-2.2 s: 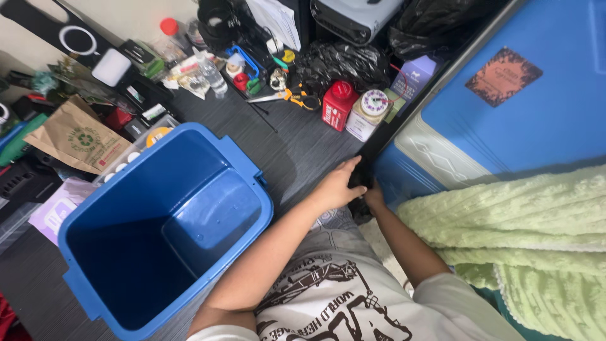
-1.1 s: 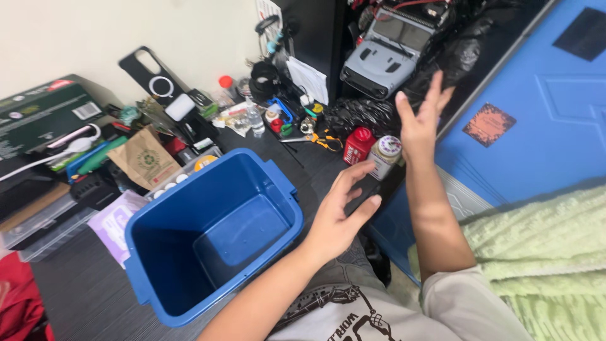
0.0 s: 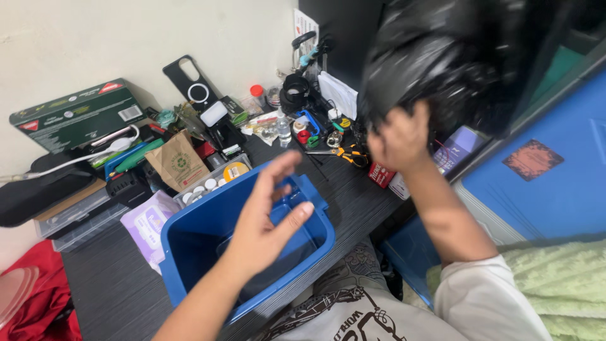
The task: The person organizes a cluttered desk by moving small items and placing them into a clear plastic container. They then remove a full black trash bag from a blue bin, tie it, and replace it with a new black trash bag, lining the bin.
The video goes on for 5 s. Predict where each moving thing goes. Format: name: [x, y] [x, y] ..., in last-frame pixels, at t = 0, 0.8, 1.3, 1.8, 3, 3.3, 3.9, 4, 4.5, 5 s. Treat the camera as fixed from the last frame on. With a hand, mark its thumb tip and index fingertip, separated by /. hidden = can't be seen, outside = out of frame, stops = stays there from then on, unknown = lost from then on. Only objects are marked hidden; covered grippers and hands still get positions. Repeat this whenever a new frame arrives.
black trash bag: [440, 62] [215, 168] [218, 211] [264, 218] [243, 242] [252, 243] [239, 236] [234, 239] [238, 230] [232, 234]
left hand: [310, 209]/[292, 156] [197, 209]/[182, 185] [213, 247]/[217, 222] [251, 276]/[254, 236] [211, 301]/[199, 286] [217, 324]/[217, 286] [185, 282]/[204, 265] [182, 278]/[199, 260] [157, 255]/[161, 245] [161, 250]/[163, 229]
right hand: [374, 135]/[382, 132] [302, 190]/[303, 145] [280, 205]/[248, 177] [278, 189]/[276, 181] [288, 215]/[273, 194] [302, 178]/[298, 172] [285, 240]/[265, 203] [288, 265]/[258, 219] [309, 173]/[303, 170] [301, 227]/[295, 207]

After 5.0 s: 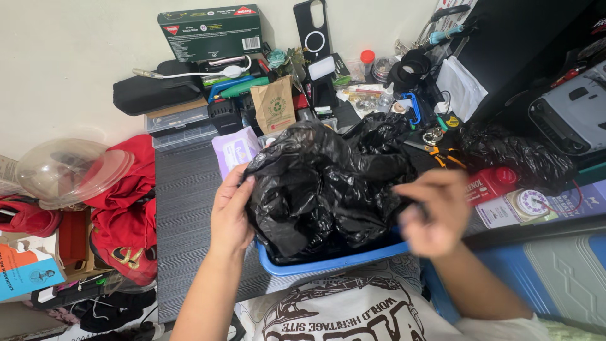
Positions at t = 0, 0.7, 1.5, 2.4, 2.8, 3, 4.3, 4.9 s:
black trash bag: [327, 189] [352, 180] [321, 197] [321, 173] [326, 165] [318, 165] [324, 173] [324, 181]
left hand: [252, 179]/[258, 160] [330, 217]/[323, 161] [240, 185]/[256, 173] [248, 161]/[252, 134] [297, 220]/[301, 203] [278, 208]/[293, 204] [273, 222]/[270, 218] [241, 236]/[236, 244]
right hand: [398, 209]/[399, 187] [400, 172]/[387, 145] [393, 170]/[396, 130] [366, 144]/[357, 134] [380, 133]/[388, 103] [354, 201]/[336, 177] [401, 229]/[397, 204] [441, 240]/[430, 229]

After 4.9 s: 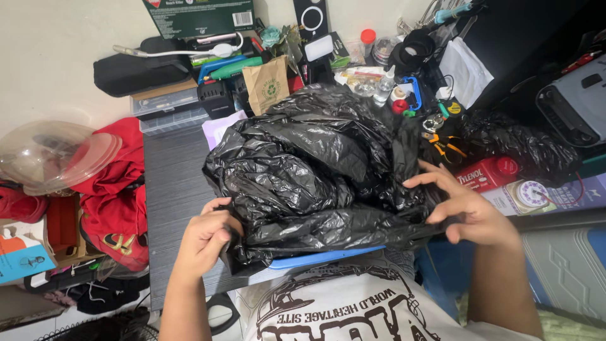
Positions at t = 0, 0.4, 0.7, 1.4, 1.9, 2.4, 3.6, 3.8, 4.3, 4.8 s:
black trash bag: [320, 175] [323, 188] [323, 177] [328, 176] [327, 177] [322, 178] [316, 184] [316, 188] [321, 190] [319, 202]
left hand: [232, 233]/[228, 239] [244, 260]/[230, 253] [310, 244]/[315, 213] [321, 221]/[313, 206] [311, 243]/[284, 193] [325, 208]/[302, 193] [308, 236]/[305, 210] [315, 236]/[310, 209] [290, 254]/[290, 248] [292, 318]/[297, 279]
right hand: [441, 239]/[430, 226] [438, 236]/[431, 225] [370, 206]/[353, 194] [355, 213]/[354, 189] [365, 220]/[353, 211] [369, 214]/[367, 217] [338, 221]/[320, 190] [346, 224]/[334, 199] [315, 224]/[308, 212] [337, 223]/[328, 216]

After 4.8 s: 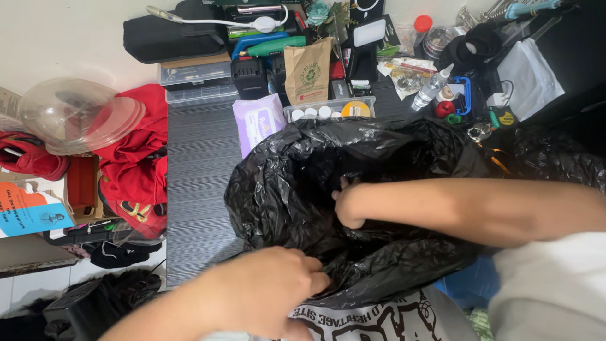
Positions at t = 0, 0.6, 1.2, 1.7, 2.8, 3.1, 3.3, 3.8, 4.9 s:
black trash bag: [346, 204] [349, 201] [358, 199] [352, 195] [355, 209] [354, 210] [355, 209] [360, 209] [355, 209]
left hand: [312, 334]/[319, 290] [321, 243]/[307, 232] [310, 157]/[302, 124] [274, 139]/[267, 152] [272, 283]/[280, 276] [259, 292]/[269, 271] [241, 222]/[243, 191] [261, 251]/[246, 208] [280, 270]/[264, 260]
right hand: [358, 223]/[348, 213] [338, 239]/[331, 223] [407, 152]/[406, 115] [435, 126]/[432, 133] [458, 249]/[461, 247] [471, 238]/[466, 233] [485, 187]/[463, 166] [475, 191]/[468, 173] [430, 267]/[481, 219]

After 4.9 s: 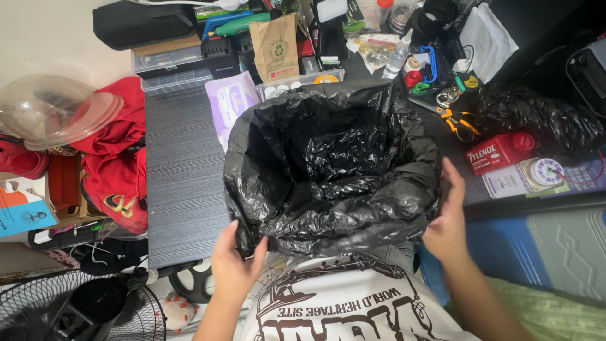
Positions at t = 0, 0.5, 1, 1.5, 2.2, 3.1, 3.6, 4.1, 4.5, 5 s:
left hand: [266, 239]/[249, 228] [286, 252]/[293, 246] [358, 243]/[382, 228] [361, 249]/[386, 226] [269, 251]/[278, 247] [321, 266]/[318, 265] [319, 252]/[310, 254] [325, 256]/[316, 252] [325, 250]/[333, 239] [329, 248]/[341, 241]
right hand: [406, 217]/[447, 166] [393, 230]/[400, 222] [396, 239]/[398, 231] [400, 229]/[405, 230] [365, 245]/[368, 246] [350, 231]/[339, 221] [358, 259]/[352, 239] [363, 259]/[359, 244] [380, 242]/[377, 243] [374, 245]/[347, 215]

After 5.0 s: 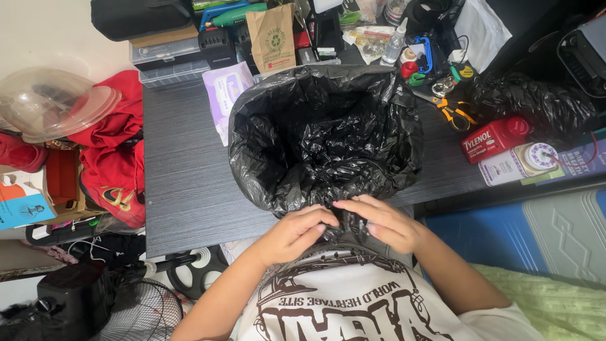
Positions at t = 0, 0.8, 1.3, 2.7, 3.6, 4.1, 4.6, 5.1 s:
left hand: [323, 232]/[335, 225] [338, 228]/[335, 213] [337, 232]/[326, 225] [326, 228]/[334, 219] [311, 227]/[319, 219] [302, 223]/[302, 222] [241, 186]/[228, 170] [257, 102]/[251, 87]
right hand: [368, 229]/[341, 201] [346, 224]/[343, 212] [347, 216]/[347, 213] [345, 222]/[343, 215] [354, 217]/[357, 216] [360, 210]/[366, 214] [429, 152]/[434, 124] [383, 83]/[380, 71]

